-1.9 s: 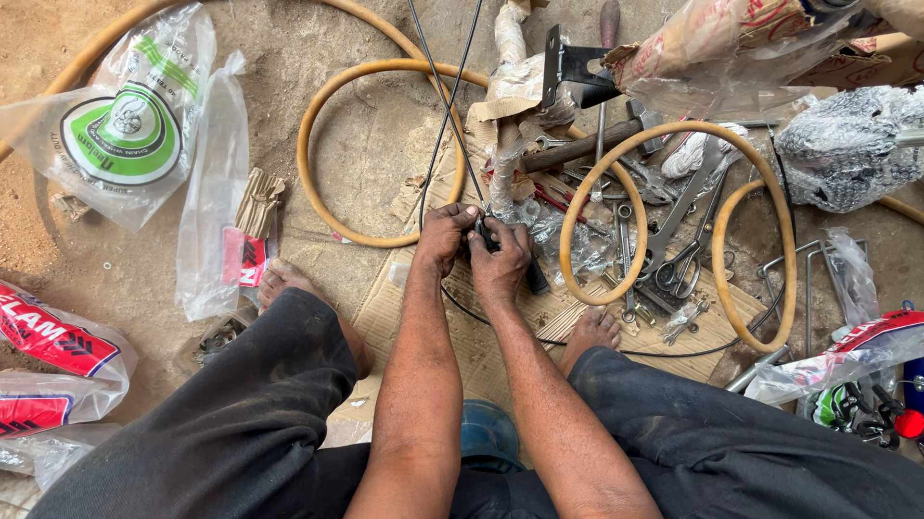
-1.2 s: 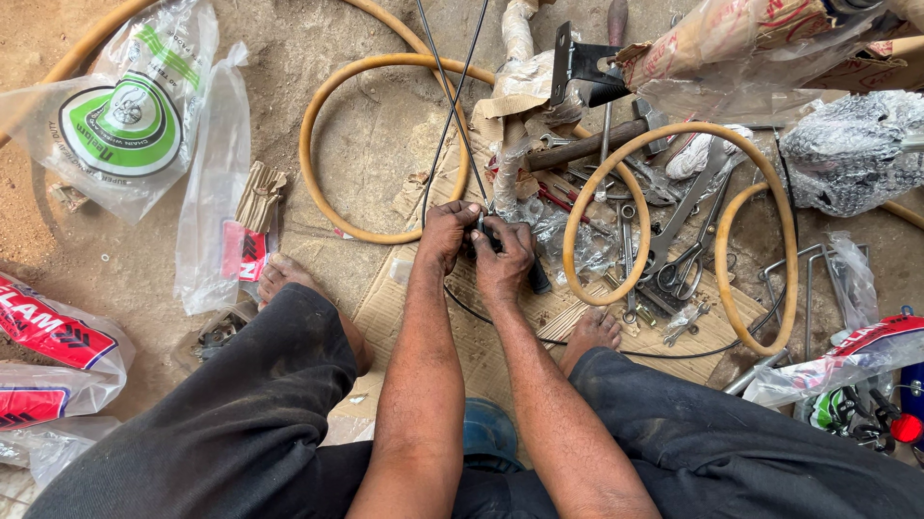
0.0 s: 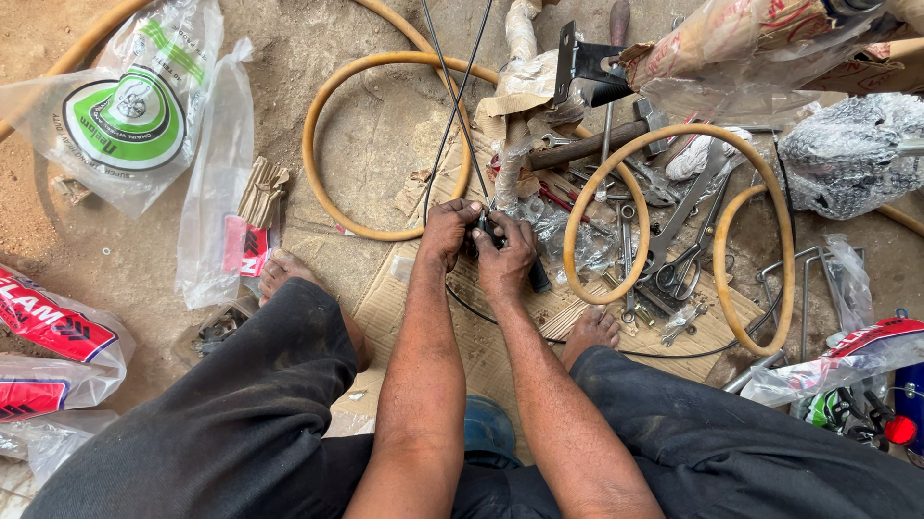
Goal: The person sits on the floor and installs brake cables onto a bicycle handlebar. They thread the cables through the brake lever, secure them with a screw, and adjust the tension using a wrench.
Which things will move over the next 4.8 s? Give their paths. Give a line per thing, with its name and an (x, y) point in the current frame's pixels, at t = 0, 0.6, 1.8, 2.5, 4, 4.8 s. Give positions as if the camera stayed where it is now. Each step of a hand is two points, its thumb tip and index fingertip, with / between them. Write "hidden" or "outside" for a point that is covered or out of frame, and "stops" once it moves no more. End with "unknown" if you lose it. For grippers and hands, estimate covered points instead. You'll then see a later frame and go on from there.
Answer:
black brake cable: (458, 104) (458, 103) (461, 106) (467, 107) (454, 109) (438, 83)
left hand: (490, 188)/(495, 198) (492, 187)/(497, 195) (493, 187)/(498, 193) (498, 183)/(504, 189) (487, 187)/(489, 196) (477, 163)/(476, 162)
right hand: (470, 223)/(484, 200) (471, 218)/(485, 198) (473, 218)/(488, 196) (476, 217)/(489, 196) (468, 223)/(483, 201) (504, 232)/(508, 228)

